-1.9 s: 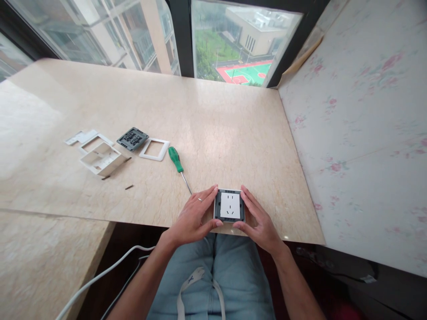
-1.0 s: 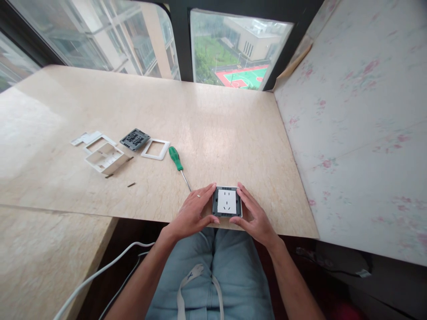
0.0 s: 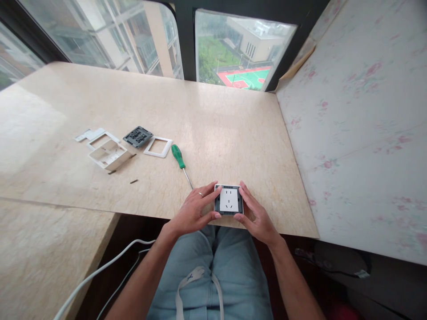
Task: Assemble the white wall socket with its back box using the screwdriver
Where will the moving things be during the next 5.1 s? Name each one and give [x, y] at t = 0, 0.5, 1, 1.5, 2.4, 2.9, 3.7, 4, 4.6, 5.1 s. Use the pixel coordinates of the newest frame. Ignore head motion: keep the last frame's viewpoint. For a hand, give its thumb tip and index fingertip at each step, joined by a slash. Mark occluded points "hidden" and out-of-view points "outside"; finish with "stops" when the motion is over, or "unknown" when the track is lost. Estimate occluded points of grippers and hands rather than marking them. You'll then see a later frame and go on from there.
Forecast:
right hand: [235, 216]/[241, 187] [235, 215]/[238, 188] [235, 215]/[237, 188] [236, 215]/[238, 191] [236, 213]/[236, 195] [236, 214]/[236, 195] [236, 214]/[236, 194] [239, 206]/[241, 188] [184, 170]/[183, 160] [132, 187]/[138, 186]

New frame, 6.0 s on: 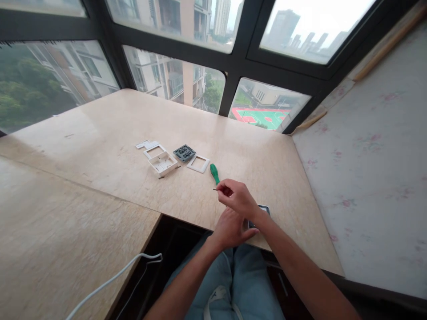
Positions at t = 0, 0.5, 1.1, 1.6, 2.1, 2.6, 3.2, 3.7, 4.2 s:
small metal screw: [216, 189] [279, 210] [281, 213] [275, 214] [275, 217] [273, 217] hidden hidden hidden
left hand: [257, 231]/[252, 212] [257, 233]/[247, 199] [264, 234]/[263, 202] [263, 233]/[264, 209] [262, 232]/[268, 211] [263, 233]/[268, 211] [262, 233]/[264, 210] stops
right hand: [219, 193]/[217, 191] [282, 211]/[278, 209] [284, 215]/[281, 211] [279, 217]/[277, 213] [279, 223]/[277, 217] [277, 222]/[275, 217] [274, 218]/[270, 216] [274, 221]/[269, 218] [274, 224]/[269, 218]

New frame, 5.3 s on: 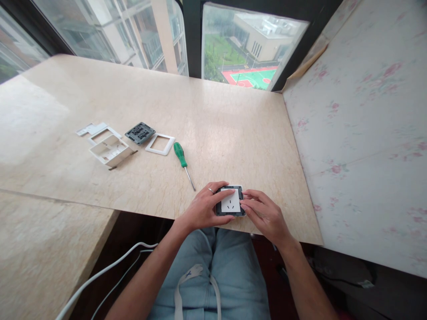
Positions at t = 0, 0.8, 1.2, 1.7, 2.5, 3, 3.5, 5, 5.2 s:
left hand: [232, 218]/[234, 192] [234, 218]/[235, 192] [234, 219]/[232, 185] [233, 220]/[227, 180] [118, 182]/[111, 174] [107, 172]/[112, 170] [110, 179]/[114, 178] [216, 196]/[223, 196] [216, 196]/[223, 196]
right hand: [246, 207]/[240, 204] [239, 214]/[246, 185] [237, 217]/[243, 184] [238, 216]/[242, 185] [238, 214]/[244, 187] [238, 214]/[245, 188] [239, 214]/[245, 188] [237, 218]/[240, 192] [237, 218]/[235, 198]

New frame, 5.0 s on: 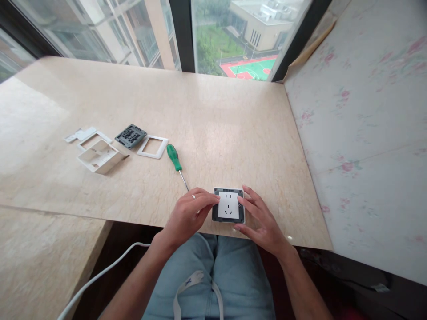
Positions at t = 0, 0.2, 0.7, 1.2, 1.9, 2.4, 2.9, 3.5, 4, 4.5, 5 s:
left hand: [213, 203]/[219, 203] [212, 203]/[220, 203] [214, 207]/[222, 207] [212, 210]/[219, 203] [215, 206]/[219, 203] [216, 201]/[219, 201] [217, 201]/[219, 200] [215, 198]/[217, 197] [230, 213]/[230, 191] [233, 216]/[234, 197] [234, 216]/[233, 197]
right hand: [237, 224]/[238, 198] [237, 224]/[234, 204] [237, 224]/[234, 204] [236, 225]/[234, 205] [236, 224]/[234, 204] [237, 225]/[234, 205] [237, 224]/[233, 205] [237, 224]/[233, 204] [237, 224]/[236, 200] [240, 224]/[240, 207] [241, 222]/[240, 210]

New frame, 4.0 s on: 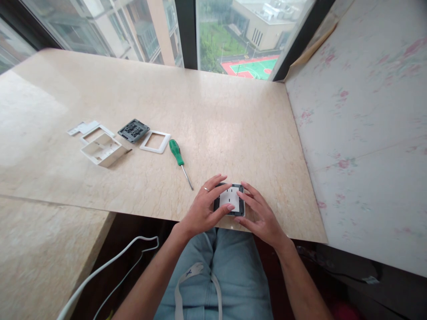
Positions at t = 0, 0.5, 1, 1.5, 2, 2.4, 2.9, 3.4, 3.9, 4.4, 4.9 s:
white wall socket with back box: [230, 200] [230, 198] [230, 198] [230, 199] [230, 199] [229, 200] [230, 200] [231, 200] [231, 201] [222, 207] [230, 200]
green-handled screwdriver: [181, 163] [181, 163] [181, 163] [181, 163] [181, 163] [181, 163] [181, 163] [181, 163] [181, 163] [185, 163] [217, 153]
left hand: [231, 206]/[232, 186] [233, 209]/[235, 191] [234, 209]/[234, 191] [235, 208]/[234, 191] [235, 209]/[234, 191] [235, 209]/[234, 192] [236, 209]/[235, 192] [237, 210]/[235, 192] [237, 210]/[236, 192] [233, 207]/[232, 198] [236, 210]/[235, 191]
right hand: [237, 218]/[237, 194] [240, 217]/[241, 201] [241, 215]/[240, 203] [240, 215]/[240, 201] [241, 214]/[242, 203] [246, 208]/[242, 202] [244, 200]/[240, 200] [242, 195]/[240, 198] [232, 179]/[232, 177] [170, 158]/[181, 148] [215, 137]/[226, 126]

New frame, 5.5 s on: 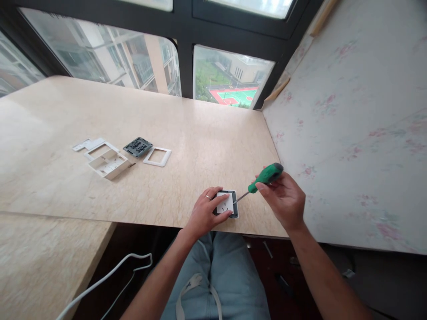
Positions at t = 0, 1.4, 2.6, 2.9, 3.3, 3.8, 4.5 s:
green-handled screwdriver: [254, 188] [247, 199] [250, 197] [252, 196] [259, 185] [264, 185] [275, 202]
left hand: [228, 211]/[228, 197] [229, 211]/[228, 197] [230, 212]/[229, 196] [233, 219]/[229, 195] stops
right hand: [257, 187]/[263, 175] [250, 195]/[250, 183] [250, 194]/[248, 177] [251, 197]/[253, 179] [265, 167]/[270, 168] [273, 169]/[278, 171] [277, 179]/[283, 174]

